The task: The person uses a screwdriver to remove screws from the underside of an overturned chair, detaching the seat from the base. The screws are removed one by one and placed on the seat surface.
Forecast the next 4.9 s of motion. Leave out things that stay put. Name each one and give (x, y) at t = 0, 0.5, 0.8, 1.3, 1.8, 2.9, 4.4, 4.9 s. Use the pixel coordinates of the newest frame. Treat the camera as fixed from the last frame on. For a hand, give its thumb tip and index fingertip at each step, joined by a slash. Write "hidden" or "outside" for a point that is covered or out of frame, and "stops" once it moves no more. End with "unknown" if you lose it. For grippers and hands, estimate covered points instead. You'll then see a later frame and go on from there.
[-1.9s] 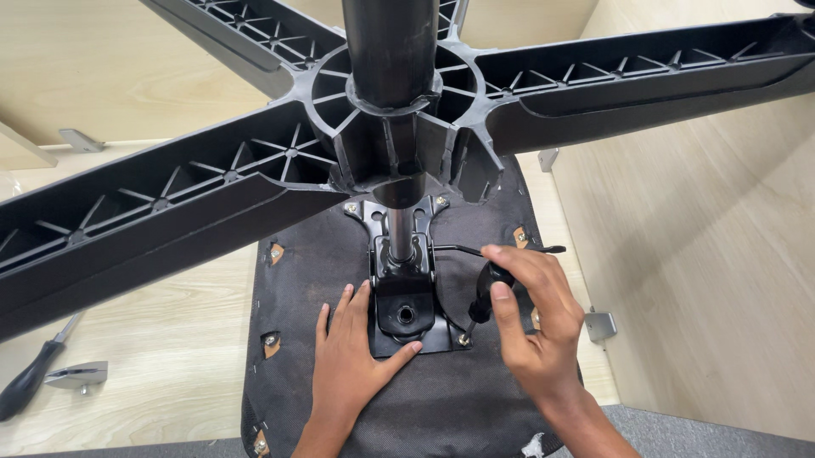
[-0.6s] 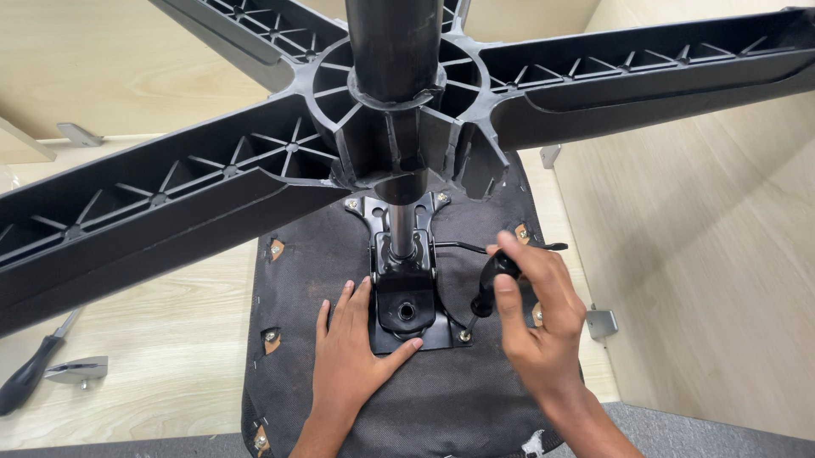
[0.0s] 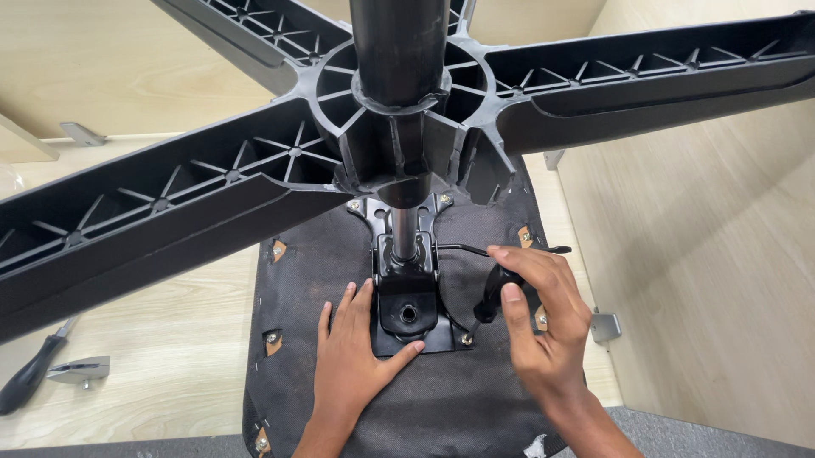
black-handled screwdriver: (489, 299) (491, 302) (491, 299) (491, 299) (492, 299) (494, 303) (504, 307) (490, 316)
right hand: (505, 286)/(501, 261) (506, 286)/(502, 264) (507, 283)/(508, 245) (509, 282)/(501, 254) (505, 287)/(506, 256) (505, 290)/(508, 254) (546, 259)/(519, 276) (487, 283)/(489, 291)

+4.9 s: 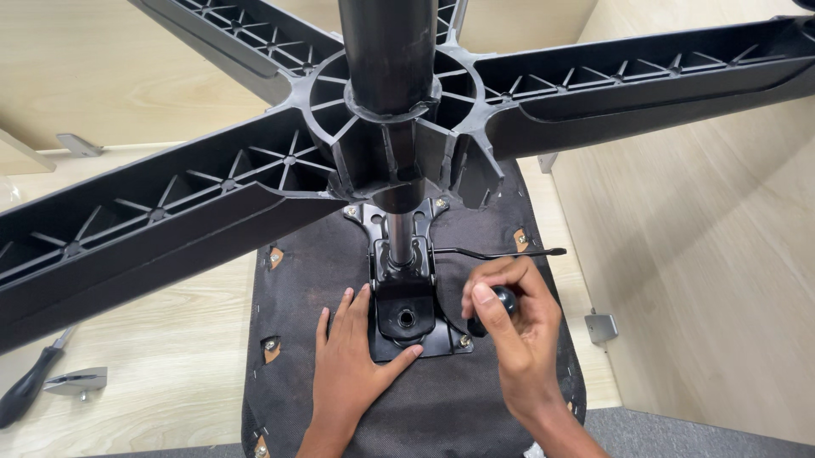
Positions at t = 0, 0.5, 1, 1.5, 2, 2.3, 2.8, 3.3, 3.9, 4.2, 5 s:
black-handled screwdriver: (485, 318) (482, 320) (483, 318) (486, 320) (487, 319) (488, 310) (507, 311) (510, 320) (522, 317) (521, 317) (468, 287)
metal screw: (465, 342) (463, 343) (464, 345) (464, 343) (464, 340) (466, 341) (465, 339) (467, 342) (469, 342) (465, 344) (418, 375)
left hand: (421, 350)/(362, 289) (421, 351)/(363, 290) (422, 351)/(364, 290) (422, 351)/(363, 289) (420, 350)/(363, 289) (419, 350)/(358, 285) (465, 365)/(454, 329) (468, 346)/(461, 342) (474, 353)/(469, 338) (469, 349)/(462, 340) (403, 374)/(391, 363)
right hand: (481, 286)/(483, 293) (493, 276)/(487, 285) (516, 278)/(470, 300) (506, 278)/(482, 303) (477, 287)/(498, 290) (493, 277)/(476, 273) (532, 261)/(490, 290) (543, 260)/(503, 303) (574, 251)/(532, 290) (571, 252)/(531, 278) (443, 299)/(453, 263)

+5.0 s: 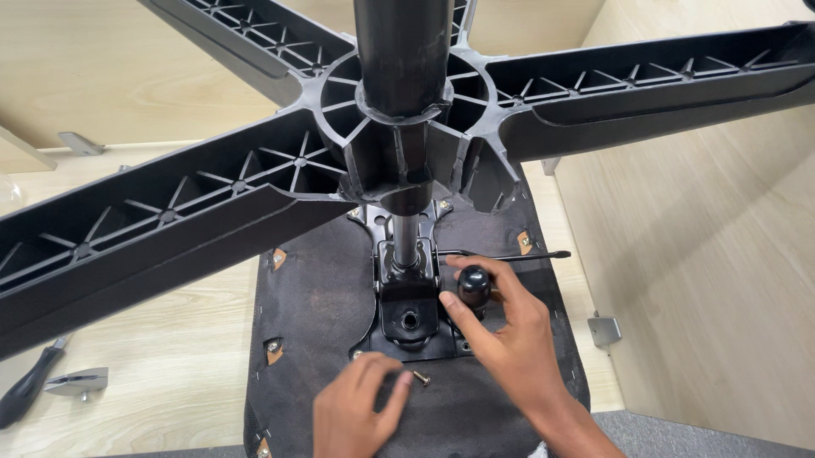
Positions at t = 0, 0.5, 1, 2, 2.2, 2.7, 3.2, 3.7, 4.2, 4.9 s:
black-handled screwdriver: (474, 290) (469, 289) (385, 324) (392, 318) (392, 319) (385, 323) (336, 355) (350, 345) (340, 349) (339, 341)
left hand: (406, 376)/(393, 365) (371, 351)/(358, 332) (362, 358)/(354, 347) (368, 362)/(359, 352) (366, 361)/(360, 353) (364, 361)/(356, 355) (368, 363)/(351, 352) (362, 363)/(352, 355) (359, 363)/(349, 359) (354, 370)/(351, 361)
right hand: (448, 301)/(458, 266) (440, 299)/(457, 262) (359, 346)/(366, 309) (373, 329)/(379, 298) (372, 332)/(378, 301) (358, 345)/(366, 305) (316, 384)/(310, 334) (333, 370)/(324, 332) (341, 364)/(308, 331) (321, 381)/(297, 363)

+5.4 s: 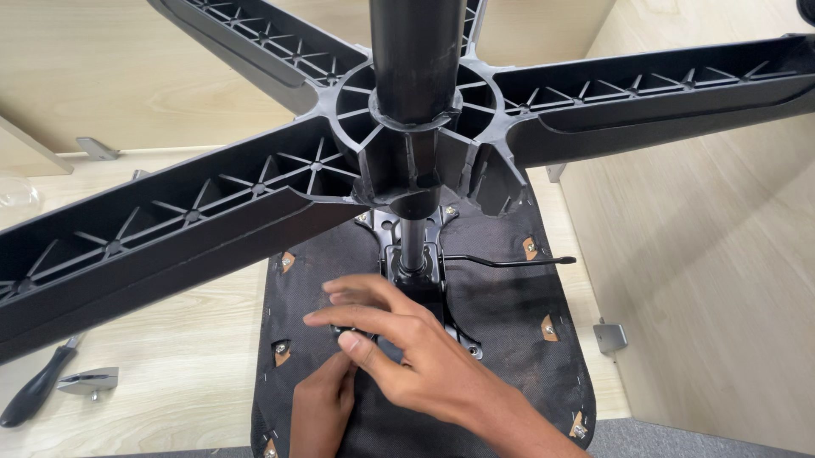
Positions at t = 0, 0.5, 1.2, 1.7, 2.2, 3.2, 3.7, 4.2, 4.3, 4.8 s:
black-handled screwdriver: (346, 333) (345, 328) (347, 322) (348, 333) (341, 328) (340, 336) (334, 350) (341, 350) stops
left hand: (354, 364)/(351, 359) (356, 364)/(353, 342) (329, 348)/(330, 333) (328, 350)/(328, 333) (331, 349)/(332, 337) (358, 363)/(352, 360) (361, 370)/(345, 342) (355, 367)/(361, 356) (355, 368)/(357, 351) (365, 370)/(362, 353)
right hand: (342, 340)/(312, 325) (327, 341)/(308, 318) (332, 335)/(309, 303) (336, 351)/(324, 321) (343, 326)/(321, 327) (330, 353)/(304, 319) (329, 373)/(319, 341) (331, 370)/(319, 338) (328, 373)/(317, 343) (335, 372)/(310, 354)

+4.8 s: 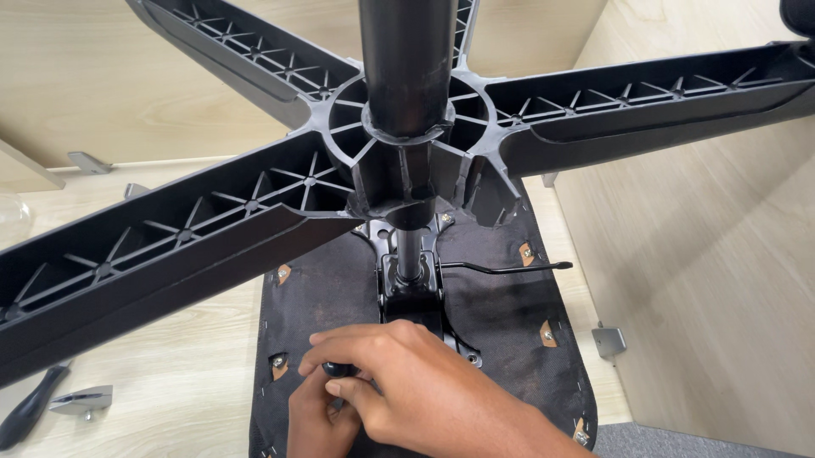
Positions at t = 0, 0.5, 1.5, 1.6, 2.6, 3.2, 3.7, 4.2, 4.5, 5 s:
black-handled screwdriver: (339, 369) (340, 359) (338, 361) (339, 360) (339, 346) (352, 346) (363, 329) (351, 351) (354, 345) (355, 341)
right hand: (331, 388)/(305, 370) (319, 375)/(295, 330) (322, 387)/(319, 343) (323, 384)/(315, 338) (335, 366)/(320, 336) (344, 359)/(327, 334) (350, 346)/(348, 318) (338, 367)/(332, 341) (346, 351)/(324, 336) (340, 352)/(333, 330)

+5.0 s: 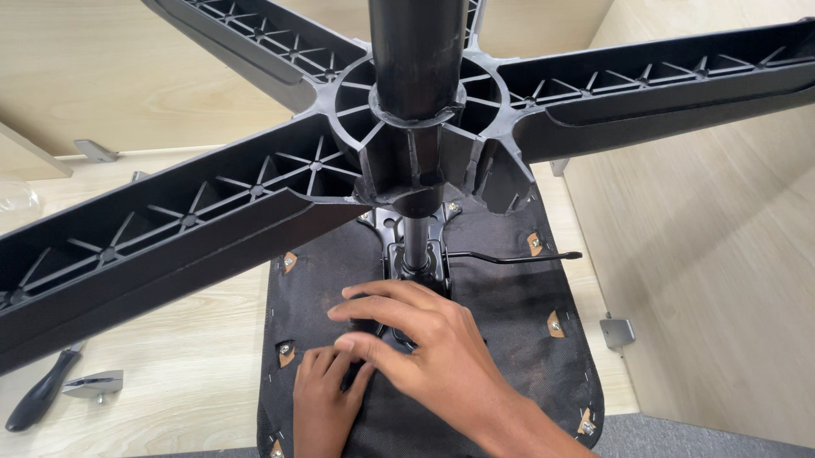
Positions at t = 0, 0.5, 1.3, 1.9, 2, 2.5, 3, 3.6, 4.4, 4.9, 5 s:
left hand: (372, 363)/(356, 349) (372, 363)/(359, 356) (372, 365)/(359, 354) (373, 365)/(358, 355) (371, 365)/(358, 355) (368, 369)/(354, 348) (371, 365)/(356, 351) (346, 365)/(336, 338) (335, 365)/(345, 334) stops
right hand: (347, 338)/(340, 315) (353, 328)/(327, 304) (349, 332)/(328, 310) (341, 336)/(329, 315) (350, 332)/(322, 311) (334, 344)/(343, 324) (343, 347)/(341, 318) (340, 341)/(338, 326) (341, 342)/(338, 319) (331, 348)/(337, 318) (334, 348)/(332, 322)

